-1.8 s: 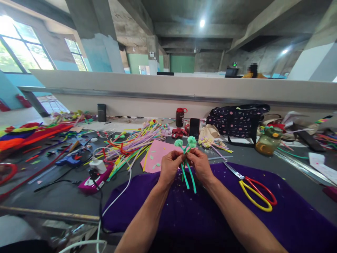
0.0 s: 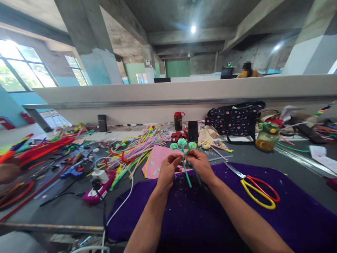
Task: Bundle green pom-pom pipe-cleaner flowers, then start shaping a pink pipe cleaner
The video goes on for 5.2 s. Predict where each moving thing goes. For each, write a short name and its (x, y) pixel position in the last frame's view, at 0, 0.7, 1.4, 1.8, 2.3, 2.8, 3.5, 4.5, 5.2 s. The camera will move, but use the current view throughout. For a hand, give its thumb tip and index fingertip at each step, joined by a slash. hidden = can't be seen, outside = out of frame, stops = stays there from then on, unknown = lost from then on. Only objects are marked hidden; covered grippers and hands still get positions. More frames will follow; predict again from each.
bunch of green pom-pom pipe-cleaner flowers: (184, 157) (179, 177) (194, 185) (193, 181) (189, 172) (187, 172) (193, 162) (189, 166) (192, 167)
left hand: (182, 158)/(182, 157) (181, 176)/(181, 173) (187, 174)/(189, 172) (185, 173)/(187, 171) (187, 176)/(187, 170) (187, 172)/(188, 171) (193, 164)/(192, 163) (190, 165)/(188, 169) (194, 168)/(192, 169)
right hand: (187, 157)/(185, 158) (183, 178)/(185, 181) (195, 184)/(198, 186) (195, 181)/(199, 183) (191, 171)/(194, 176) (191, 174)/(192, 179) (195, 163)/(197, 168) (193, 168)/(194, 171) (196, 162)/(195, 163)

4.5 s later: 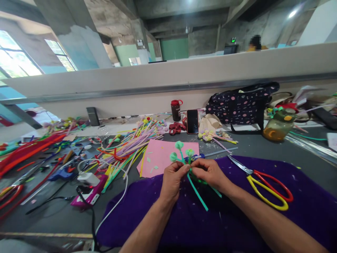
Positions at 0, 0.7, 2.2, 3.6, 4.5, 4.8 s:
right hand: (193, 169)/(194, 173) (196, 163)/(194, 163) (192, 164)/(192, 166) (191, 166)/(190, 165) (191, 169)/(192, 167) (192, 169)/(193, 167)

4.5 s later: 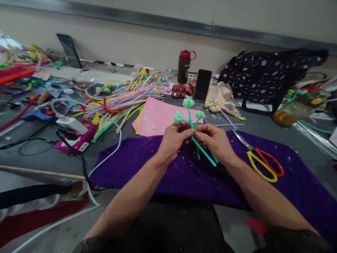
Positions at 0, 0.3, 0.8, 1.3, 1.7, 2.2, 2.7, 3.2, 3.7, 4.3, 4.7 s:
bunch of green pom-pom pipe-cleaner flowers: (193, 131) (194, 131) (195, 131) (195, 132) (194, 130) (195, 129) (195, 128) (192, 125) (197, 124) (202, 143) (200, 147)
left hand: (195, 130)/(192, 130) (196, 131)/(192, 131) (195, 129)/(192, 133) (196, 132)/(191, 134) (193, 129)/(189, 131) (192, 128)/(193, 131) (196, 130)/(192, 131) (194, 128)/(190, 128) (197, 129)/(195, 128) (191, 117)/(191, 121) (199, 146)/(197, 147)
right hand: (197, 134)/(196, 133) (197, 134)/(197, 133) (200, 133)/(198, 135) (204, 130)/(201, 134) (199, 139)/(196, 134) (200, 133)/(199, 135) (199, 133)/(198, 135) (196, 129)/(193, 131) (201, 127)/(197, 128) (206, 143)/(207, 144) (204, 148)/(205, 148)

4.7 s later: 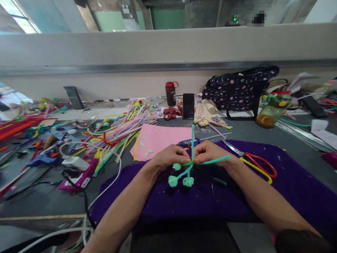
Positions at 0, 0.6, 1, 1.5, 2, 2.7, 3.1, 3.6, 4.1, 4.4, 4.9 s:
bunch of green pom-pom pipe-cleaner flowers: (192, 163) (190, 164) (192, 163) (187, 154) (188, 154) (188, 150) (187, 150) (183, 149) (185, 151) (189, 157) (183, 153)
left hand: (190, 162)/(189, 164) (190, 166)/(189, 168) (190, 165)/(191, 165) (186, 154)/(187, 155) (187, 155)/(188, 155) (186, 152)/(188, 154) (185, 149)/(187, 152) (184, 152)/(184, 152) (186, 155)/(186, 155) (187, 160)/(190, 161) (183, 156)/(183, 158)
right hand: (195, 164)/(196, 163) (192, 164)/(196, 164) (193, 162)/(197, 163) (192, 152)/(191, 154) (191, 154)/(188, 154) (190, 151)/(194, 153) (189, 149)/(194, 153) (192, 151)/(187, 145) (192, 155)/(188, 155) (192, 159)/(193, 164) (197, 145)/(191, 146)

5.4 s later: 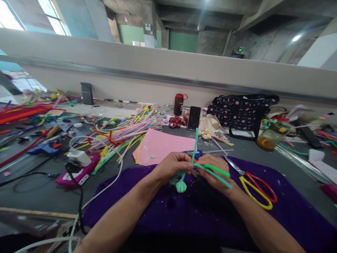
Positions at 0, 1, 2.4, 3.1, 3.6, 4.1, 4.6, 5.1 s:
bunch of green pom-pom pipe-cleaner flowers: (192, 164) (192, 162) (190, 157) (192, 161) (192, 158) (192, 156) (194, 158) (194, 158)
left hand: (194, 167)/(192, 167) (194, 164)/(193, 165) (191, 159)/(189, 163) (193, 163)/(191, 167) (190, 162)/(191, 167) (190, 162)/(188, 165) (193, 159)/(192, 165) (193, 160)/(195, 167)
right hand: (198, 167)/(195, 168) (197, 163)/(199, 167) (198, 154)/(198, 164) (195, 161)/(196, 163) (195, 158)/(197, 163) (194, 156)/(195, 165) (197, 156)/(196, 161) (196, 158)/(196, 163)

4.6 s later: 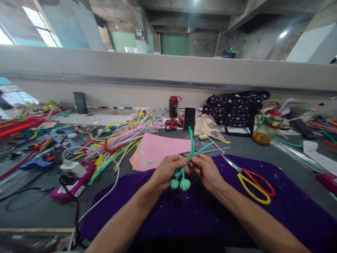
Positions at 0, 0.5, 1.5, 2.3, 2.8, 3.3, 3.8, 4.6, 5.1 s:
bunch of green pom-pom pipe-cleaner flowers: (189, 160) (190, 160) (190, 161) (187, 164) (187, 163) (187, 161) (187, 162) (188, 167) (189, 169)
left hand: (188, 161)/(188, 167) (189, 162)/(192, 169) (186, 169)/(188, 165) (185, 169)/(183, 173) (183, 161)/(185, 162) (186, 165)/(186, 159) (187, 164)/(186, 164) (189, 168)/(188, 171) (189, 171)/(190, 173)
right hand: (192, 157)/(192, 163) (191, 160)/(192, 164) (192, 159)/(197, 164) (188, 164)/(193, 169) (188, 163)/(192, 168) (188, 162)/(189, 166) (190, 162)/(190, 165) (190, 165)/(190, 165) (191, 169)/(190, 167)

